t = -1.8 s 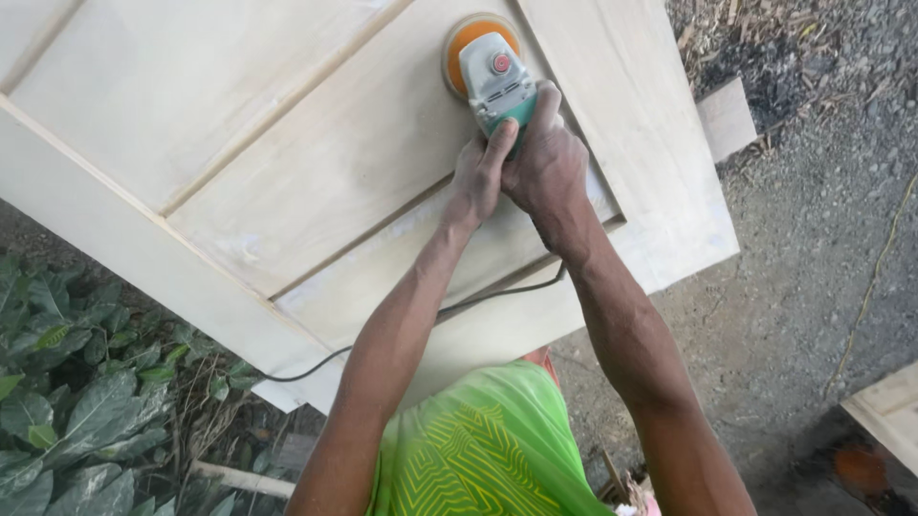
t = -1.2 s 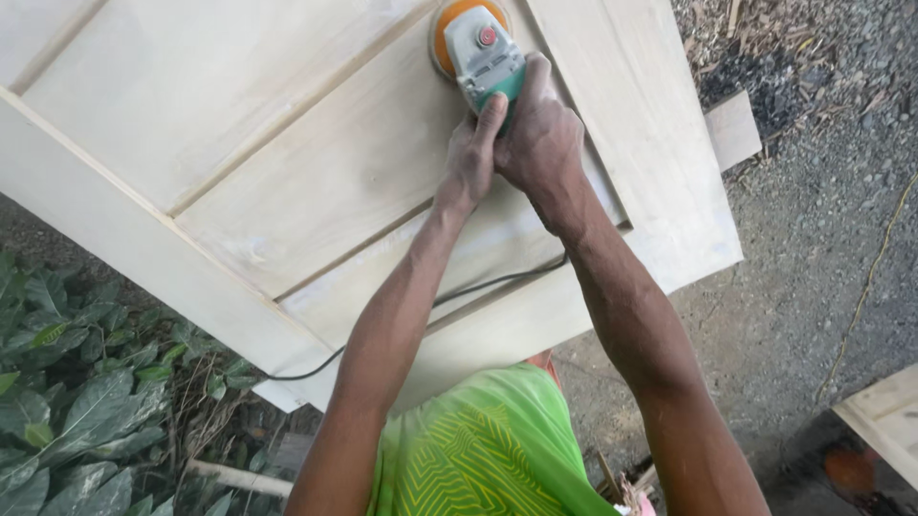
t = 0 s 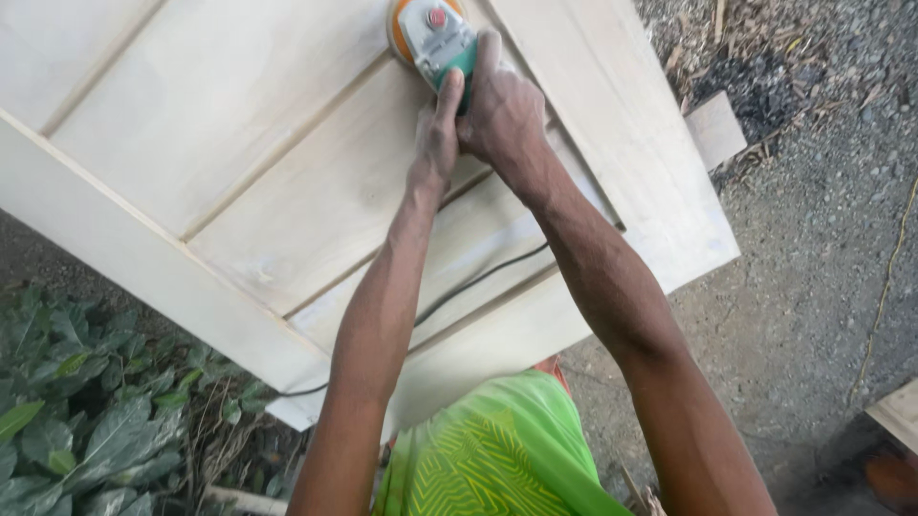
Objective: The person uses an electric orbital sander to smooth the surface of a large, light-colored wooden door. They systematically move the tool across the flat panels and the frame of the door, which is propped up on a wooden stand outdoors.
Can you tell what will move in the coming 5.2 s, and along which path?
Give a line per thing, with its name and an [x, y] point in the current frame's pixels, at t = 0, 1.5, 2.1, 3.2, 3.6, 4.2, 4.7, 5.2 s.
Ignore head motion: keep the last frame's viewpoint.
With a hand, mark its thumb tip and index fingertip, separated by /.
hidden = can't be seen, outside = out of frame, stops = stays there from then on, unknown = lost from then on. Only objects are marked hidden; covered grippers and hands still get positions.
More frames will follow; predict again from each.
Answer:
teal and grey electric sander with orange disc: [439, 42] [443, 183] [504, 121] [379, 168] [467, 68] [465, 65] [285, 221] [191, 258]
left hand: [452, 74]/[469, 63] [459, 220]/[468, 204] [525, 159]/[526, 148] [401, 196]/[428, 177] [487, 102]/[499, 115] [475, 107]/[505, 98] [286, 257]/[328, 229] [191, 293]/[249, 259]
right hand: [446, 96]/[487, 44] [453, 232]/[484, 179] [496, 163]/[532, 122] [396, 202]/[415, 150] [442, 118]/[487, 75] [467, 124]/[500, 55] [296, 258]/[312, 204] [200, 295]/[208, 243]

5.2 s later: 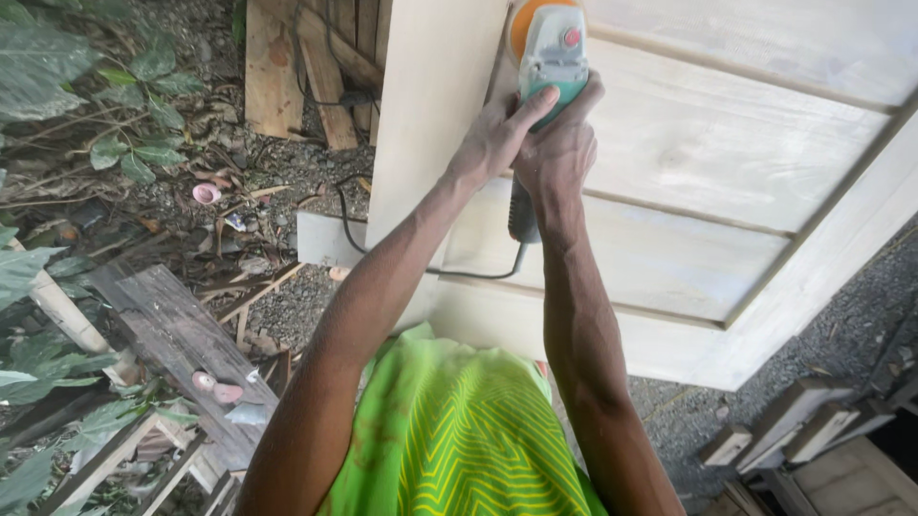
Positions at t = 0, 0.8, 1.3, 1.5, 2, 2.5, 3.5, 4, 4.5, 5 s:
teal and grey electric sander with orange disc: [552, 63] [493, 209] [533, 85] [531, 85] [510, 164] [519, 167] [708, 174] [567, 161] [785, 226] [603, 169]
left hand: [547, 97]/[544, 109] [486, 240]/[483, 239] [522, 116]/[519, 133] [523, 116]/[516, 135] [503, 197]/[492, 201] [523, 201]/[531, 199] [712, 204]/[664, 218] [568, 196]/[571, 182] [579, 120]/[564, 51] [543, 83]/[550, 29]
right hand: [513, 97]/[588, 72] [461, 231]/[523, 218] [493, 105]/[565, 96] [491, 109]/[564, 97] [475, 192]/[540, 178] [501, 200]/[556, 179] [664, 188]/[724, 195] [557, 197]/[612, 171] [735, 249]/[799, 241] [573, 221]/[637, 190]

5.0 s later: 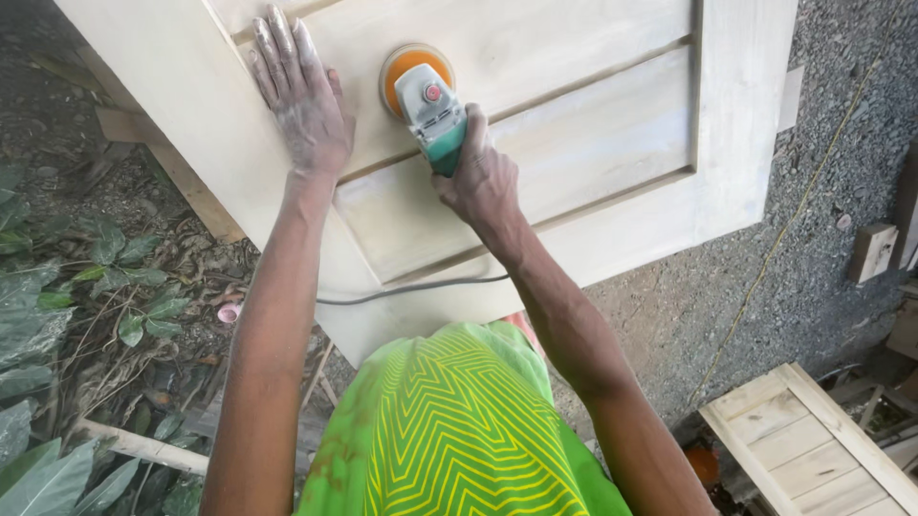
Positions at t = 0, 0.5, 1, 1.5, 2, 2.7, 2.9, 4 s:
teal and grey electric sander with orange disc: [433, 112] [640, 66] [493, 123] [655, 64] [410, 144] [478, 124] [411, 148] [409, 156]
left hand: [330, 73]/[289, 26] [503, 191]/[486, 150] [513, 169]/[507, 160] [665, 110]/[639, 116] [428, 186]/[432, 173] [492, 166]/[490, 162] [426, 194]/[432, 187] [421, 203]/[434, 191]
right hand: [447, 176]/[477, 109] [605, 118]/[662, 71] [489, 167]/[525, 128] [620, 106]/[679, 84] [405, 193]/[443, 145] [453, 166]/[499, 129] [402, 190]/[439, 151] [392, 199]/[430, 162]

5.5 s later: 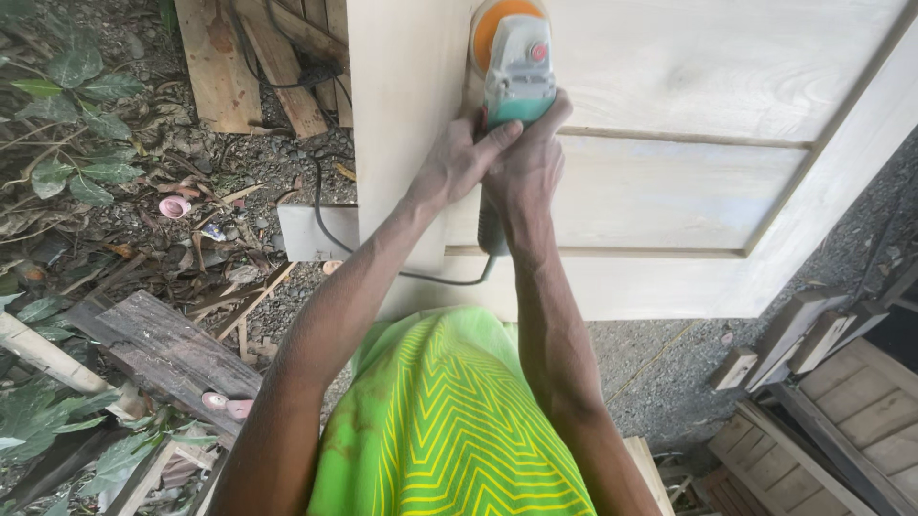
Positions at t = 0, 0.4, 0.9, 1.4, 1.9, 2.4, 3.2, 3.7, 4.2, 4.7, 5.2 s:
teal and grey electric sander with orange disc: [518, 75] [527, 24] [529, 100] [796, 168] [743, 323] [593, 485] [467, 460] [404, 454] [412, 435] [390, 186] outside
black power cord: [409, 275] [409, 275] [409, 275] [409, 275] [409, 275] [339, 317] [281, 250] [241, 155] hidden hidden hidden
left hand: [516, 127]/[506, 128] [525, 57]/[514, 61] [524, 161]/[502, 151] [454, 77]/[463, 30] [481, 82]/[461, 15] [263, 414]/[240, 380] [212, 267]/[176, 214] [121, 16]/[144, 26] outside outside outside
right hand: [483, 116]/[549, 94] [480, 59]/[558, 30] [507, 149]/[566, 117] [747, 187]/[812, 166] [765, 383]/[754, 361] [604, 502]/[600, 466] [470, 494]/[466, 451] [382, 459]/[441, 417] [354, 408]/[404, 470] [334, 165]/[407, 208] outside

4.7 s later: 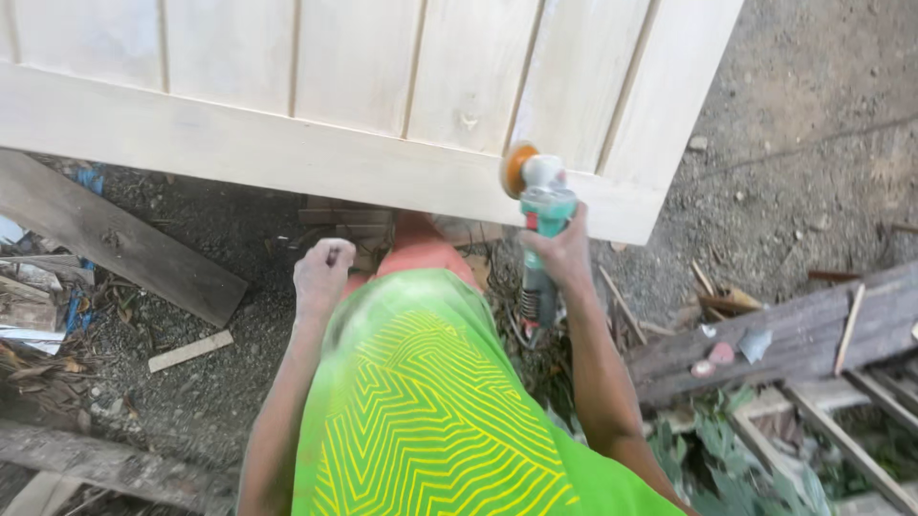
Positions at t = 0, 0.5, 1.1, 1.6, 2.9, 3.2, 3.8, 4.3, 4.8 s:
teal and grey electric sander with orange disc: [544, 201] [428, 89] [354, 77] outside [343, 29] [344, 16] outside outside outside
left hand: [349, 241]/[347, 243] [368, 160]/[369, 167] [366, 91]/[387, 106] outside/[408, 5] [371, 30]/[389, 51] [368, 18]/[390, 41] outside outside outside
right hand: [525, 227]/[560, 193] [442, 133]/[461, 74] [370, 125]/[381, 60] [388, 18]/outside [365, 51]/outside [377, 36]/outside outside outside outside

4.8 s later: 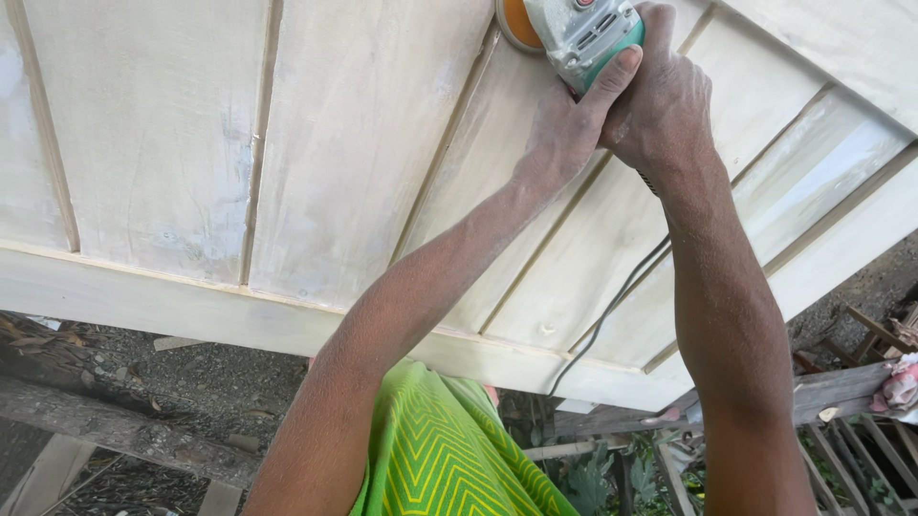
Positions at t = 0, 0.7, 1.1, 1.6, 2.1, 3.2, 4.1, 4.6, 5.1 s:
teal and grey electric sander with orange disc: [581, 32] [674, 76] [596, 21] [592, 21] [690, 79] [699, 88] [600, 24] [700, 79] [569, 155]
left hand: [626, 72]/[626, 72] [718, 127]/[701, 125] [621, 78]/[614, 56] [619, 82]/[600, 54] [710, 132]/[687, 128] [721, 142]/[688, 137] [636, 80]/[617, 59] [721, 135]/[687, 121] [589, 204]/[586, 188]
right hand: [576, 87]/[639, 9] [646, 136]/[716, 93] [571, 98]/[645, 48] [583, 98]/[643, 47] [653, 138]/[723, 105] [654, 153]/[730, 116] [584, 97]/[645, 53] [657, 140]/[727, 112] [563, 220]/[611, 180]

